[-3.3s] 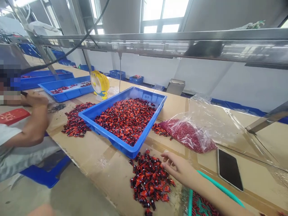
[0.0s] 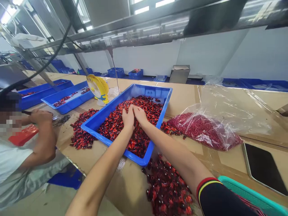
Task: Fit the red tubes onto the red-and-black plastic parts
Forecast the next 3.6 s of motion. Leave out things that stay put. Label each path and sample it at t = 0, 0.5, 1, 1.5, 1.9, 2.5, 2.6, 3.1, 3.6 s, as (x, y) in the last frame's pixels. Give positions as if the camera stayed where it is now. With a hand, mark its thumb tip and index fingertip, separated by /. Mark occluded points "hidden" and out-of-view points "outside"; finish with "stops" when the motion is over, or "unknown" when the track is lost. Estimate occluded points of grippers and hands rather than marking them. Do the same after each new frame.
handful of red-and-black plastic parts: (133, 114) (158, 111) (187, 161) (167, 165) (164, 169) (175, 181) (177, 184) hidden hidden
right hand: (128, 109)/(130, 107) (161, 98)/(153, 100) unknown

